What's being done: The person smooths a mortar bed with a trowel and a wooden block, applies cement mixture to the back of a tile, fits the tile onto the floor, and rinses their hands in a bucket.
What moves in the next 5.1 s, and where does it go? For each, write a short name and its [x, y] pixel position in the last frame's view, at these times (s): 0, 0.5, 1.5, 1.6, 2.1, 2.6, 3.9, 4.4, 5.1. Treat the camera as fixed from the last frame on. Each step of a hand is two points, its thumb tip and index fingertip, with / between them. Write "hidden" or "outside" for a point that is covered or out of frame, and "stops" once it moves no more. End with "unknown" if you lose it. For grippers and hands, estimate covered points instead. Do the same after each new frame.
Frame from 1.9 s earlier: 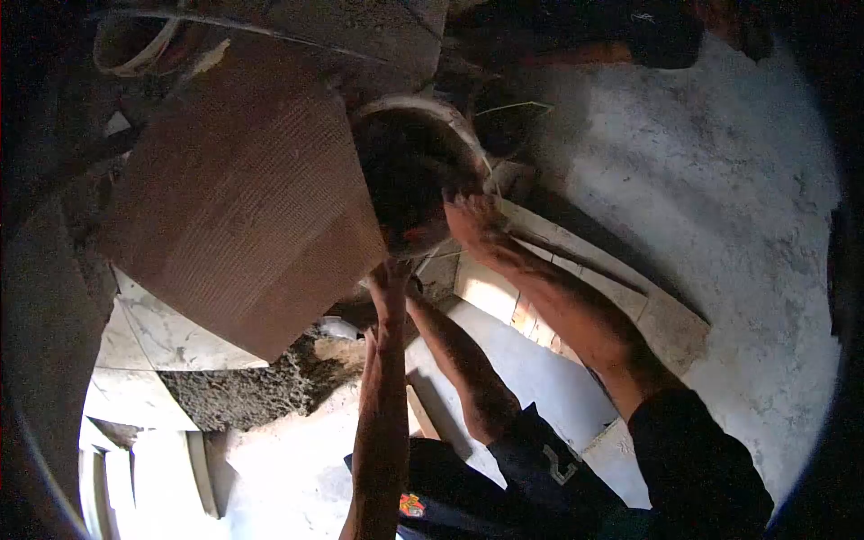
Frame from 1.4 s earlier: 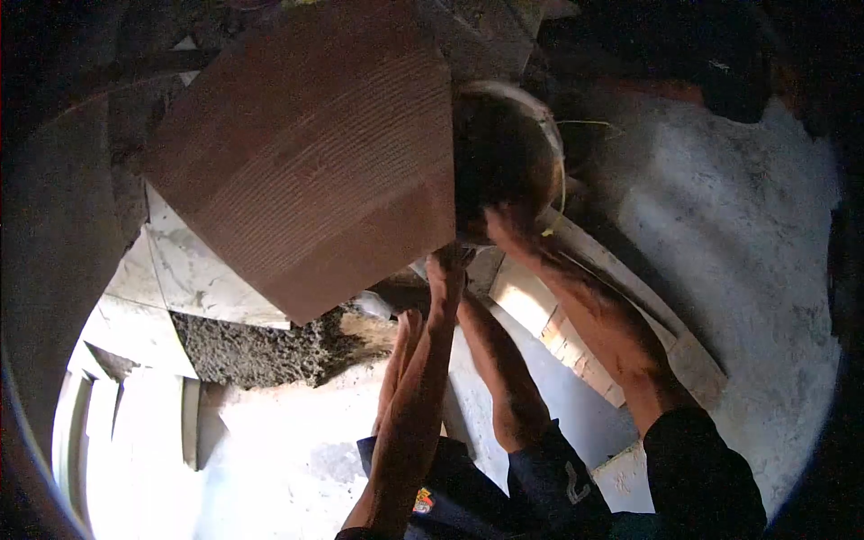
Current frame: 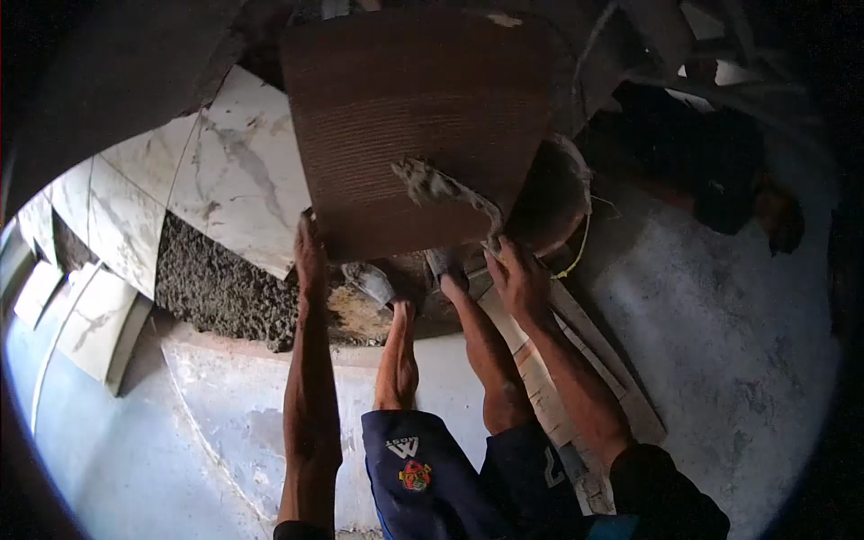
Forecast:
large white marble-pattern tile with brown back: [416, 135] [413, 121] [418, 126] [416, 129] [412, 125] [411, 125] [408, 116] [408, 127] [396, 124]
trowel with wooden handle: [473, 205] [480, 175] [541, 83] [543, 99] [532, 88] [397, 129] [491, 82] [413, 222] [421, 269]
left hand: [308, 220]/[310, 209] [337, 210]/[333, 209] [335, 209]/[334, 205] [340, 211]/[337, 208] [337, 211]/[334, 211] [337, 213]/[333, 212] [337, 211]/[335, 207] [313, 210]/[327, 203] [291, 230]/[329, 217]
right hand: [491, 256]/[503, 238] [505, 226]/[519, 217] [553, 99]/[560, 124] [551, 111]/[555, 138] [547, 90]/[537, 114] [402, 128]/[424, 161] [495, 92]/[507, 112] [422, 221]/[445, 246] [444, 280]/[458, 276]

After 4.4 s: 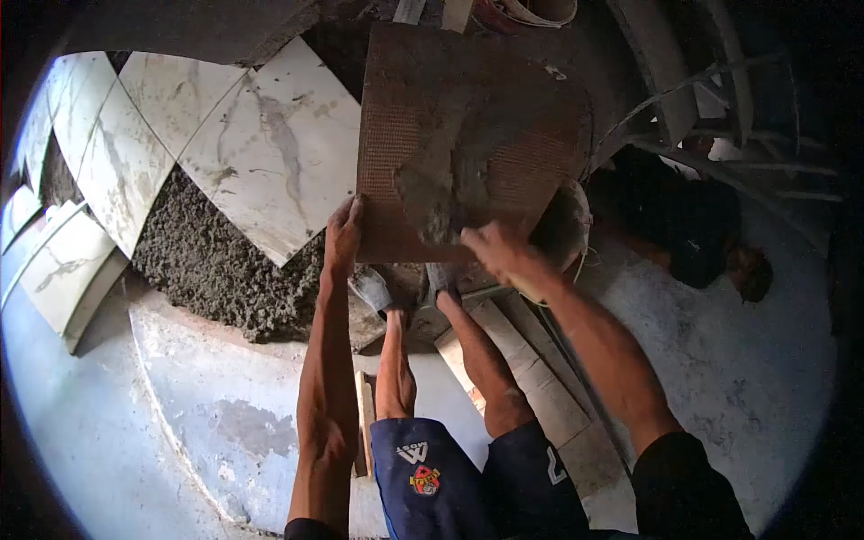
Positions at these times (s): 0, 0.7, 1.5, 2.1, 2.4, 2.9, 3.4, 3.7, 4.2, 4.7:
trowel with wooden handle: [456, 229] [442, 277] [496, 209] [417, 286] [430, 288] [467, 211] [496, 258] [457, 290] [487, 256] [523, 247]
left hand: [355, 199]/[365, 196] [326, 213]/[362, 210] [349, 223]/[373, 222] [335, 210]/[377, 226] [327, 211]/[374, 223] [359, 225]/[374, 231] [362, 226]/[379, 229] [357, 225]/[375, 224] [358, 227]/[373, 226] [368, 231]/[374, 228]
right hand: [466, 231]/[480, 257] [464, 290]/[476, 289] [513, 215]/[523, 237] [435, 305]/[447, 309] [446, 310]/[460, 308] [471, 241]/[484, 249] [516, 246]/[522, 272] [475, 304]/[479, 308] [488, 289]/[498, 288] [531, 266]/[530, 273]

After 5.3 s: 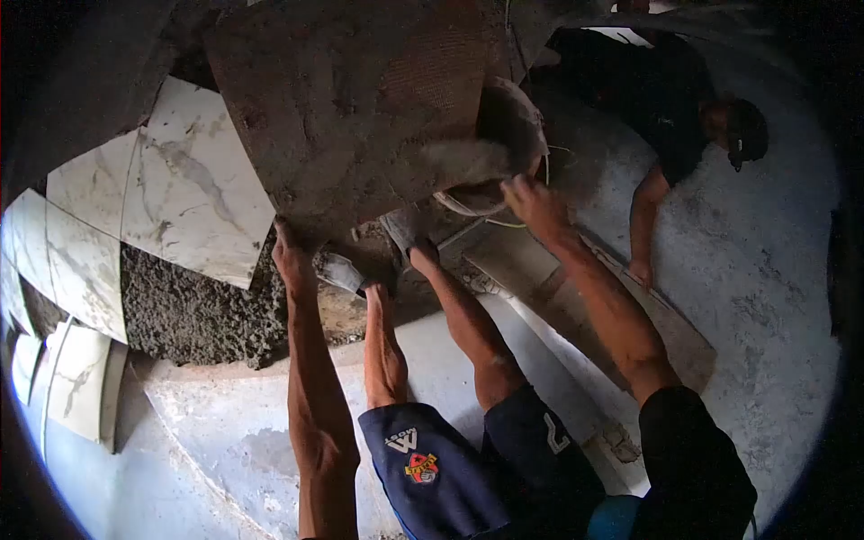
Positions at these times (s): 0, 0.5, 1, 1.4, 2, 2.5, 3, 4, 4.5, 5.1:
large white marble-pattern tile with brown back: [351, 108] [350, 96] [347, 99] [352, 105] [350, 95] [348, 97] [357, 106] [375, 111] stops
trowel with wooden handle: [486, 167] [389, 146] [397, 1] [404, 177] [455, 178] [499, 78] [482, 64] [435, 122] [439, 61] [490, 136]
left hand: [277, 223]/[299, 211] [279, 226]/[301, 217] [276, 226]/[298, 218] [278, 229]/[299, 220] [274, 229]/[294, 222] [269, 230]/[291, 223] stops
right hand: [511, 188]/[522, 185] [429, 182]/[436, 172] [422, 26]/[427, 18] [424, 160]/[443, 158] [463, 191]/[476, 199] [503, 95]/[514, 107] [488, 73]/[499, 81] [448, 129]/[468, 152] [441, 72]/[458, 94] [500, 147]/[511, 164]

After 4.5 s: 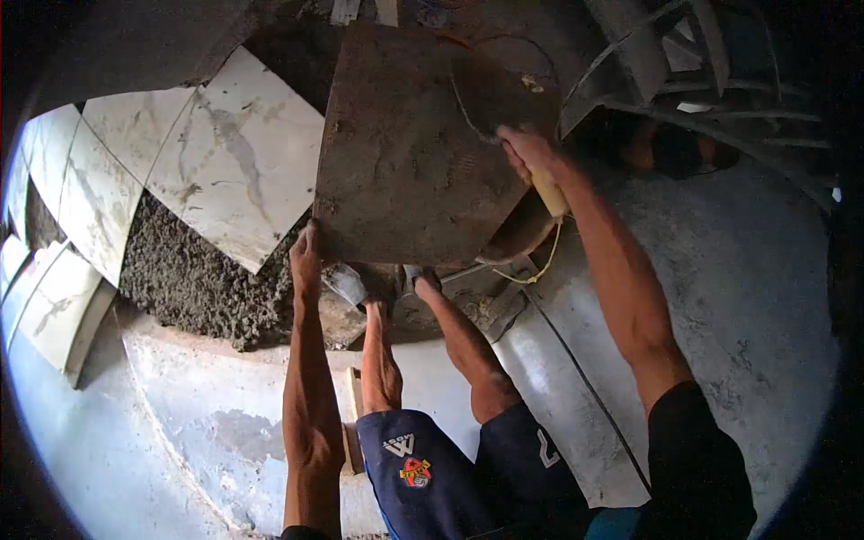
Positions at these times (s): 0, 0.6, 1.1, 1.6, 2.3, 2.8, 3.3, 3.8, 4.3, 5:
large white marble-pattern tile with brown back: [425, 148] [429, 151] [425, 154] [420, 152] [419, 156] [419, 156] [419, 159] [424, 161] [432, 150] [355, 229]
trowel with wooden handle: [497, 124] [522, 199] [541, 194] [449, 238] [549, 237] [473, 277] [441, 273] [424, 266] [520, 240] [509, 267]
left hand: [305, 225]/[319, 222] [310, 223]/[322, 222] [308, 227]/[318, 226] [310, 232]/[320, 228] [306, 232]/[317, 229] [314, 229]/[320, 225] [313, 231]/[322, 231] [313, 229]/[327, 225] [308, 190]/[321, 194] [255, 332]/[262, 305]
right hand: [496, 135]/[504, 158] [526, 212]/[530, 228] [542, 204]/[544, 215] [459, 253]/[468, 265] [556, 259]/[561, 260] [490, 288]/[497, 298] [433, 296]/[437, 295] [435, 287]/[437, 289] [515, 226]/[527, 227] [553, 169]/[522, 172]

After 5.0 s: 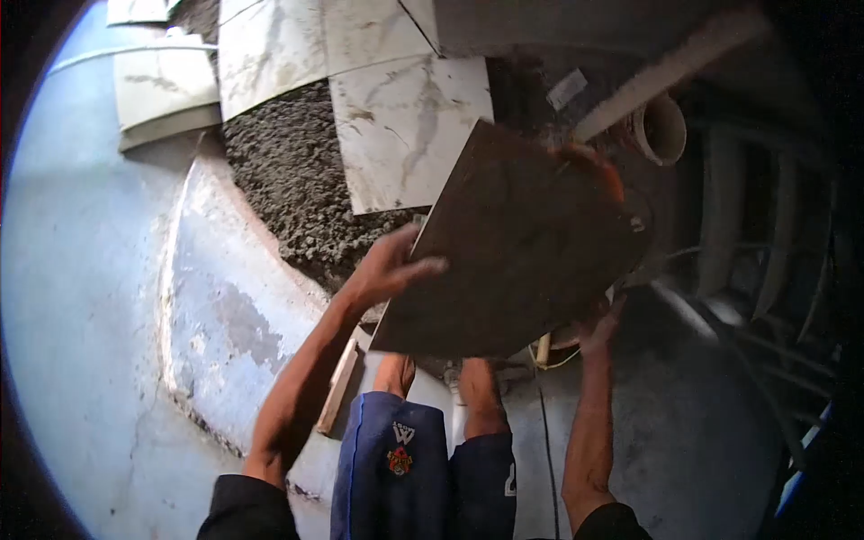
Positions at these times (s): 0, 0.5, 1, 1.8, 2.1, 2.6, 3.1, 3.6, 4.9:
large white marble-pattern tile with brown back: [506, 246] [285, 343] [271, 346] [216, 234] [270, 183] [283, 165] [281, 162] [287, 158] [292, 162]
left hand: [441, 253]/[447, 242] [326, 465]/[306, 439] [321, 439]/[301, 394] [236, 338]/[259, 327] [243, 264]/[262, 259] [264, 234]/[267, 226] [266, 225]/[267, 216] stops
right hand: [622, 296]/[599, 287] [421, 414]/[424, 402] [262, 396]/[314, 417] [223, 351]/[249, 277] [322, 109]/[338, 116] [330, 106]/[338, 117] [319, 105]/[327, 118] [325, 108]/[340, 118] [326, 117]/[340, 118]

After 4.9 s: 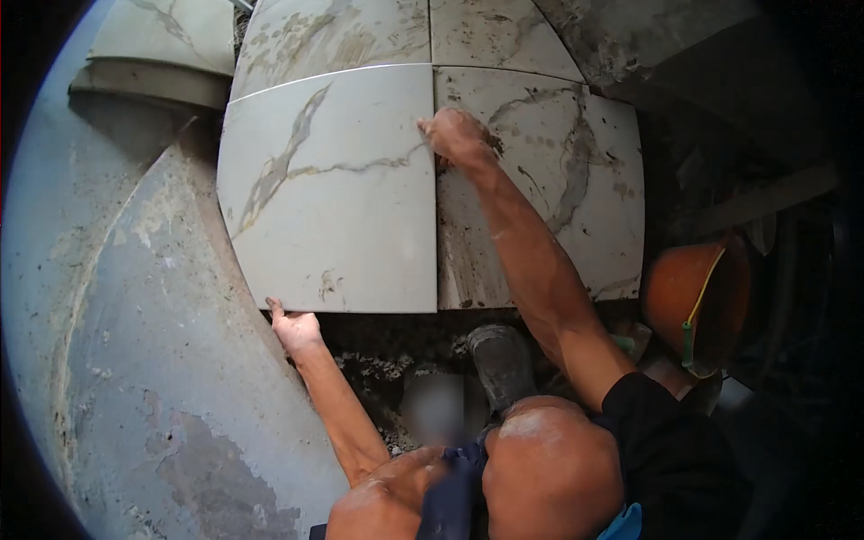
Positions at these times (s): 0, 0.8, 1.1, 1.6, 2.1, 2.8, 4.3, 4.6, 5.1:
large white marble-pattern tile with brown back: [335, 193] [330, 199] [336, 194] [334, 184] [335, 185] [332, 199] [313, 196] stops
right hand: [422, 126]/[439, 135] [420, 125]/[442, 130] [417, 129]/[437, 134] [425, 137]/[440, 142] [429, 150]/[440, 152] [424, 143]/[441, 153] stops

